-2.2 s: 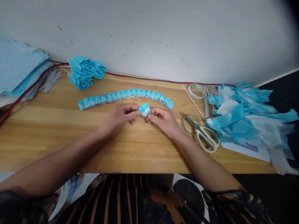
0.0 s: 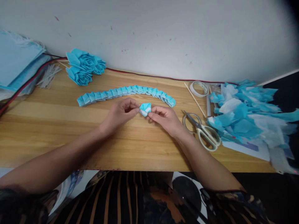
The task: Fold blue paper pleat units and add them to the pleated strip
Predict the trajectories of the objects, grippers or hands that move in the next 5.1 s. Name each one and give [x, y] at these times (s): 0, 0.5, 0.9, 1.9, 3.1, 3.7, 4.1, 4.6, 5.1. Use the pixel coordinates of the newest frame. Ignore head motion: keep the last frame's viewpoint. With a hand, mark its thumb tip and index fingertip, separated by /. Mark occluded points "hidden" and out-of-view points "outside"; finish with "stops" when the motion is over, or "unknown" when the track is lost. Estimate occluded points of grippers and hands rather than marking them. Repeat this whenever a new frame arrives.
left hand: [141, 110]/[139, 110] [142, 113]/[141, 116] [140, 113]/[141, 113] [138, 112]/[140, 114] [140, 109]/[139, 113] [140, 109]/[140, 113] [141, 113]/[141, 117] stops

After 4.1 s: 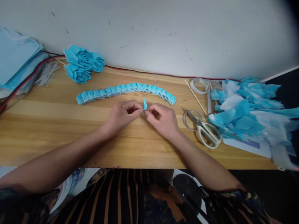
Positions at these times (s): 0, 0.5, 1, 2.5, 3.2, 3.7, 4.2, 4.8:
left hand: [142, 110]/[141, 114] [141, 110]/[141, 115] [142, 110]/[141, 114] [139, 105]/[137, 109] [140, 105]/[137, 110] [143, 104]/[139, 112] [143, 109]/[138, 115] [142, 109]/[138, 114]
right hand: [146, 112]/[149, 117] [147, 112]/[147, 117] [148, 113]/[148, 117] [158, 101]/[156, 105] [150, 108]/[148, 111] [146, 111]/[152, 116] [146, 112]/[152, 116] [147, 112]/[146, 116]

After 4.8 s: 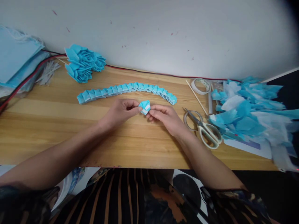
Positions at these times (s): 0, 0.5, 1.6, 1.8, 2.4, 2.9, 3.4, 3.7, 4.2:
folded blue paper pleat unit: [145, 107] [148, 102] [148, 107] [148, 106] [149, 106] [147, 102] [149, 102] [146, 105] [142, 114]
small white tape backing strip: hidden hidden hidden hidden hidden [139, 103] [128, 124] stops
left hand: [143, 109]/[139, 114] [141, 104]/[139, 106] [140, 111]/[142, 115] [142, 111]/[142, 115] [143, 111]/[142, 115] [137, 101]/[135, 107] [132, 108]/[124, 114] [137, 105]/[135, 110] [143, 111]/[138, 117]
right hand: [147, 111]/[146, 116] [150, 106]/[150, 112] [147, 112]/[148, 115] [147, 112]/[148, 116] [147, 113]/[148, 116] [149, 108]/[151, 112] [151, 107]/[153, 112] [148, 110]/[150, 115] [149, 111]/[146, 115]

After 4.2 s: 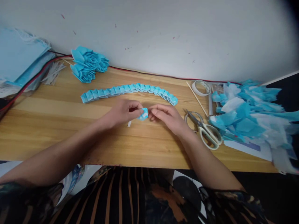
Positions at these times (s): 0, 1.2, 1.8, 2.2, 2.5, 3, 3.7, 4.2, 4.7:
folded blue paper pleat unit: [144, 114] [148, 103] [149, 105] [149, 105] [149, 105] [148, 104] [151, 102] [153, 100] [147, 106]
left hand: [145, 111]/[140, 117] [145, 107]/[147, 110] [144, 108]/[145, 113] [143, 109]/[144, 113] [141, 109]/[143, 113] [141, 108]/[143, 112] [143, 106]/[148, 108] [142, 106]/[148, 105] [147, 112]/[145, 112]
right hand: [150, 111]/[148, 115] [151, 109]/[152, 112] [150, 110]/[150, 114] [150, 111]/[150, 115] [149, 111]/[149, 114] [150, 109]/[152, 112] [151, 107]/[154, 114] [152, 106]/[158, 112] [148, 114]/[154, 116]

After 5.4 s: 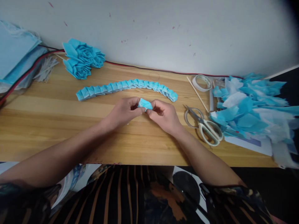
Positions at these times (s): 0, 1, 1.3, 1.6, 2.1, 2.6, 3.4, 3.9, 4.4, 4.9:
folded blue paper pleat unit: [145, 104] [147, 99] [147, 99] [146, 100] [147, 100] [147, 99] [154, 93] stops
small white tape backing strip: [128, 123] hidden hidden hidden hidden hidden [128, 122] [91, 118] [47, 114] [47, 114]
longer white tape backing strip: hidden hidden hidden hidden hidden hidden [129, 118] [92, 118] [46, 118] [46, 118]
left hand: [145, 110]/[142, 112] [144, 107]/[145, 109] [144, 106]/[145, 108] [145, 106]/[143, 109] [142, 107]/[142, 110] [137, 106]/[139, 110] [127, 119]/[127, 116] [81, 114]/[81, 117] [27, 112]/[31, 112] [95, 100]/[99, 105]
right hand: [147, 111]/[153, 114] [150, 105]/[151, 109] [148, 106]/[149, 109] [147, 107]/[148, 110] [147, 107]/[149, 111] [149, 105]/[151, 109] [154, 98]/[158, 103] stops

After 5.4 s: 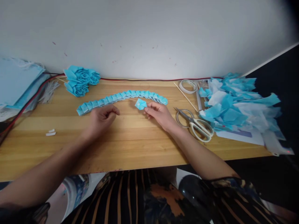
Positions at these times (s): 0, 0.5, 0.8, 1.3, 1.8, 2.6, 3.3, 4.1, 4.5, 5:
folded blue paper pleat unit: [141, 105] [140, 105] [139, 106] [131, 125] [122, 118] [121, 121] [70, 129] [85, 107] [94, 109] [96, 110]
left hand: [113, 114]/[117, 116] [113, 111]/[118, 114] [115, 111]/[119, 113] [131, 120]/[131, 121] [119, 115]/[118, 119] [118, 118]/[118, 122] [63, 128]/[68, 130] [81, 103]/[80, 111] [91, 105]/[87, 112] [91, 106]/[90, 112]
right hand: [143, 108]/[146, 112] [143, 109]/[145, 112] [142, 109]/[144, 113] [136, 126]/[140, 128] [132, 123]/[133, 126] [124, 126]/[128, 128] [97, 112]/[88, 103] [99, 106]/[90, 98] [101, 108]/[93, 100] [101, 109]/[93, 101]

